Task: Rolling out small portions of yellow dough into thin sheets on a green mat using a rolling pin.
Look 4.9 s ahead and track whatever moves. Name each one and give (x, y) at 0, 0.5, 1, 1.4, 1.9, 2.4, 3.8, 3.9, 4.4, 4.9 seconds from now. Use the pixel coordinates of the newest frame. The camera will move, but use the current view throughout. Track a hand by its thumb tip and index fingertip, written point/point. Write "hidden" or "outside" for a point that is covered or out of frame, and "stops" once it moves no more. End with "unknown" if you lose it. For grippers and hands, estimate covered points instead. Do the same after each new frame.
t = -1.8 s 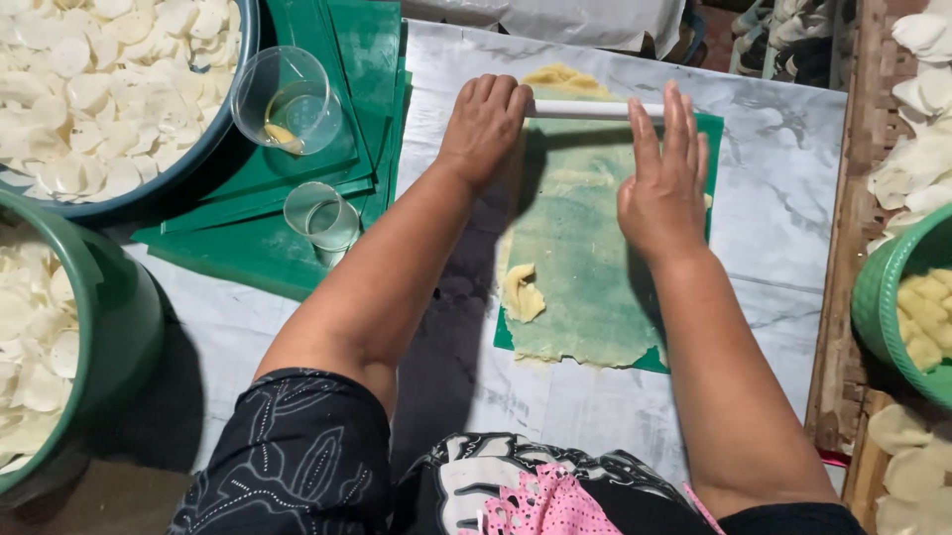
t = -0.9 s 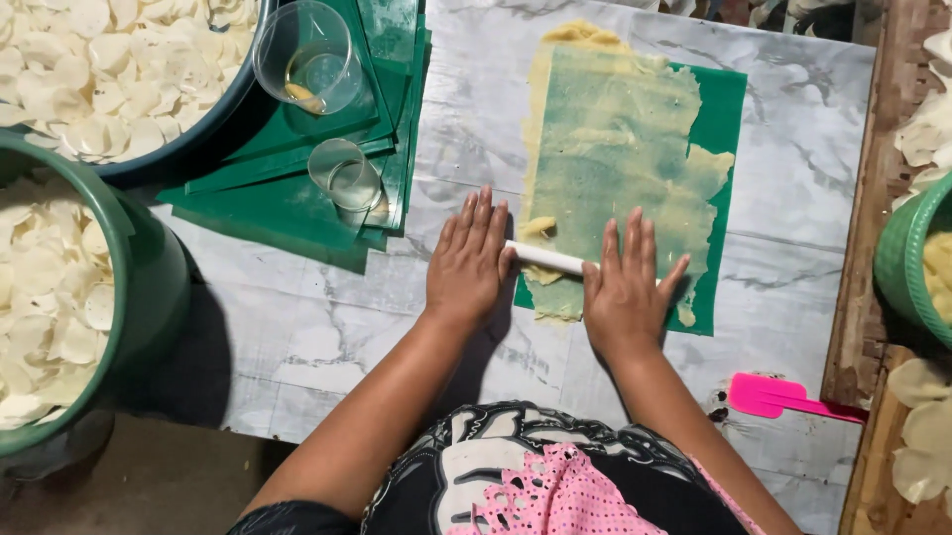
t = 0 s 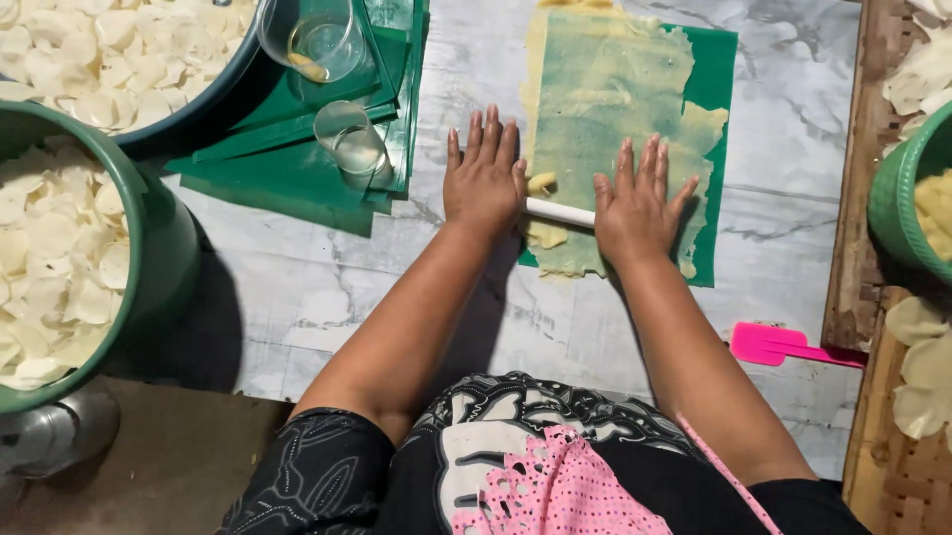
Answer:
white rolling pin: (562, 213) (562, 220) (562, 257) (563, 222) (565, 184) (569, 179) (575, 181) (570, 170) (564, 190) (555, 126)
left hand: (526, 161)/(512, 122) (523, 184)/(508, 148) (518, 266)/(506, 222) (524, 171)/(505, 135) (522, 136)/(509, 92) (527, 135)/(509, 93) (535, 151)/(521, 99) (541, 126)/(528, 74) (527, 158)/(517, 105) (536, 33)/outside
right hand: (594, 176)/(627, 144) (590, 202)/(627, 166) (582, 272)/(617, 228) (578, 220)/(596, 191) (577, 177)/(603, 135) (574, 172)/(615, 128) (568, 204)/(592, 151) (577, 166)/(601, 121) (577, 201)/(611, 150) (596, 52)/(632, 10)

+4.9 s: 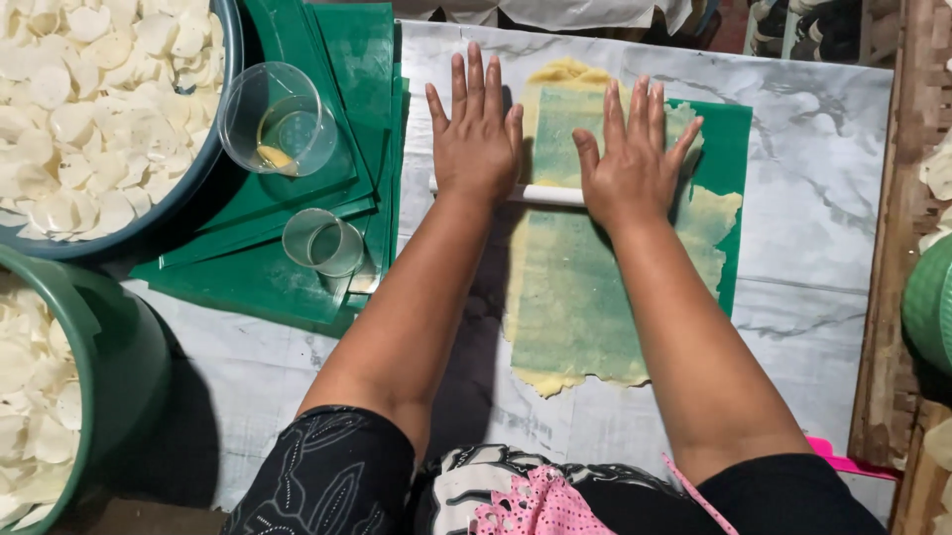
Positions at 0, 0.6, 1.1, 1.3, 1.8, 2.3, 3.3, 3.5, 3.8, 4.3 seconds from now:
white rolling pin: (541, 195) (556, 244) (567, 155) (564, 183) (564, 164) (559, 192) (560, 158) (554, 188) (558, 169) (562, 136)
left hand: (518, 107)/(492, 56) (508, 255)/(487, 204) (530, 66)/(503, 12) (522, 129)/(508, 75) (514, 70)/(483, 29) (514, 154)/(497, 104) (512, 92)/(492, 44) (511, 154)/(491, 105) (509, 135)/(494, 89) (516, 113)/(501, 68)
right hand: (578, 128)/(612, 83) (575, 249)/(595, 201) (616, 54)/(651, 24) (588, 146)/(604, 111) (606, 88)/(636, 48) (599, 178)/(619, 132) (605, 101)/(624, 59) (583, 184)/(603, 133) (616, 189)/(604, 165) (586, 156)/(611, 99)

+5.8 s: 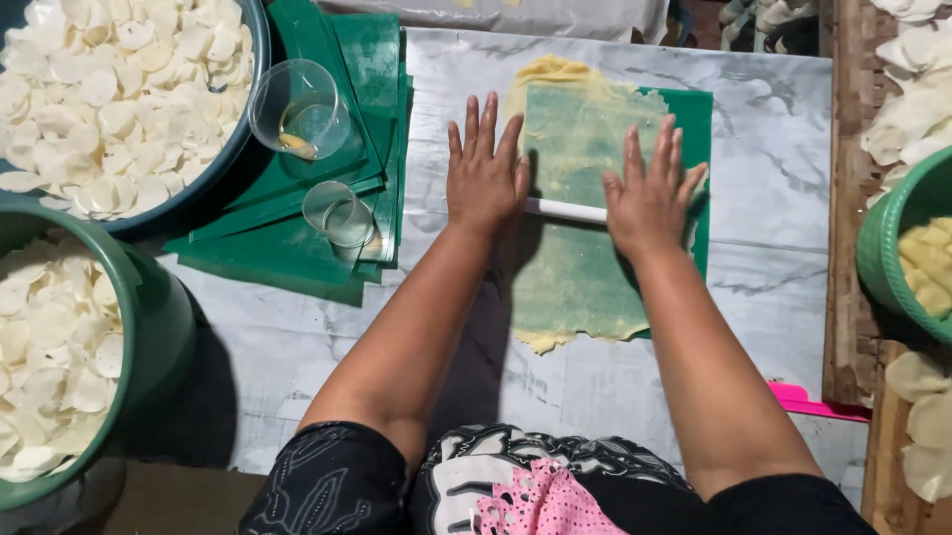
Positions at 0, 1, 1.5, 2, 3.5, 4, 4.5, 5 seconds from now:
white rolling pin: (568, 211) (562, 302) (588, 324) (609, 331) (621, 364) stops
large lump of yellow dough: (928, 265) (928, 265) (928, 265) (928, 265) (894, 252) (916, 260) (905, 261) (927, 255)
left hand: (526, 160)/(521, 116) (513, 309)/(507, 267) (477, 317)/(458, 278) (468, 317)/(448, 280) (558, 357)/(580, 329) (561, 357)/(580, 330) (556, 356)/(581, 328) (563, 358)/(580, 329)
right hand: (605, 171)/(631, 128) (602, 306)/(603, 270) (643, 312)/(639, 296) (656, 319)/(655, 294) (907, 238)/(936, 222) outside outside (847, 268)/(846, 235)

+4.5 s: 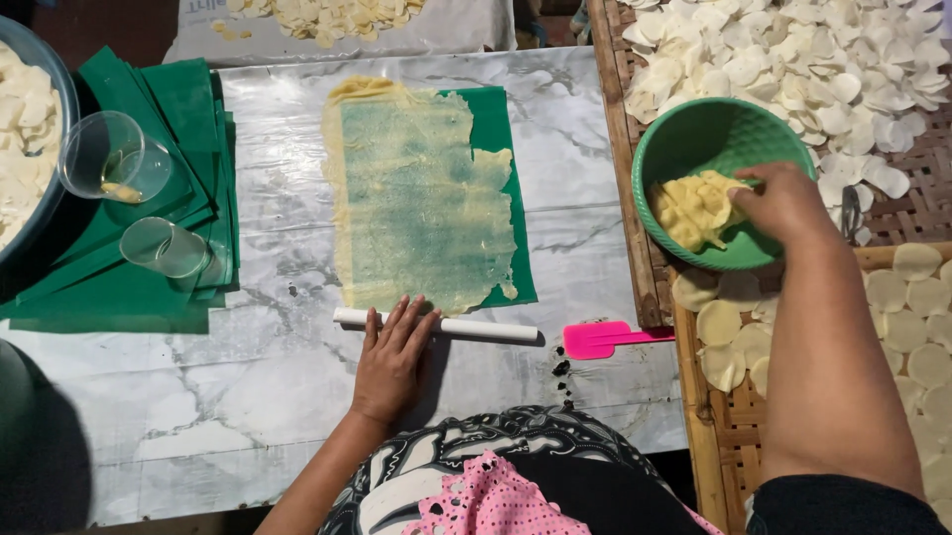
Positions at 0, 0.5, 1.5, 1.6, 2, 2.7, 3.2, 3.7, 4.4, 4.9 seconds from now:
white rolling pin: (437, 325) (437, 325) (437, 325) (437, 325) (437, 325) (437, 325) (437, 325) (437, 325) (452, 303) (486, 246)
small strip of yellow dough: hidden hidden hidden hidden (728, 218) (833, 227) (625, 267) (503, 235) (495, 240) (495, 240)
large lump of yellow dough: (698, 208) (705, 198) (708, 207) (707, 211) (710, 222) (714, 220) (693, 219) stops
left hand: (419, 343)/(436, 310) (427, 344)/(436, 311) (482, 296)/(481, 256) (554, 258)/(566, 220) (704, 239)/(700, 199) (678, 218)/(678, 219) (537, 166)/(558, 134) (450, 292)/(458, 259) (444, 307)/(432, 287) (470, 241)/(458, 201)
right hand: (733, 192)/(736, 178) (659, 222)/(656, 194) (715, 204)/(714, 184) (717, 207)/(711, 189) (710, 228)/(718, 200) (851, 235)/(880, 215) (647, 249)/(642, 239) (494, 231)/(509, 216) (540, 302)/(530, 291) (523, 250)/(538, 221)

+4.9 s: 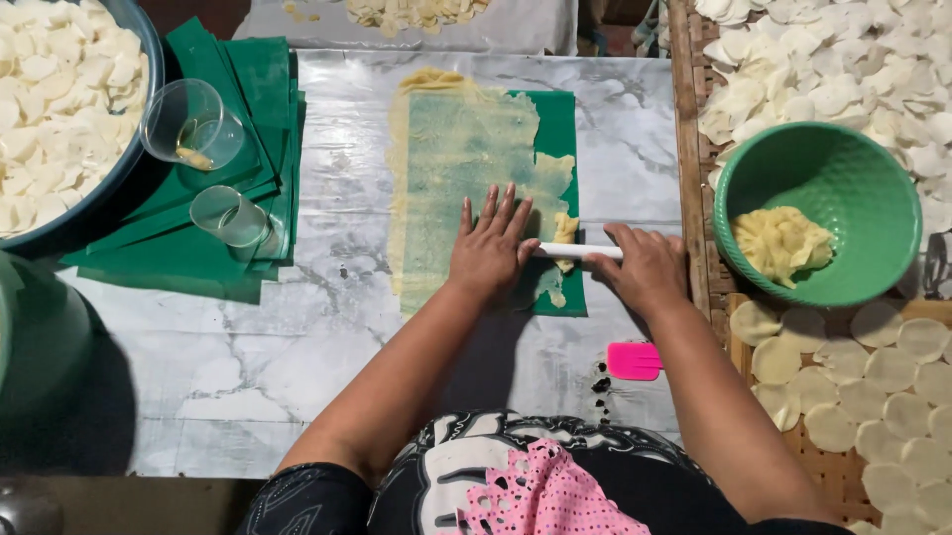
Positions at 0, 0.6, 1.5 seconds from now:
left hand: (539, 241)/(530, 200) (531, 213)/(522, 178) (524, 205)/(508, 167)
right hand: (591, 254)/(607, 225) (594, 242)/(612, 215) (587, 215)/(616, 181)

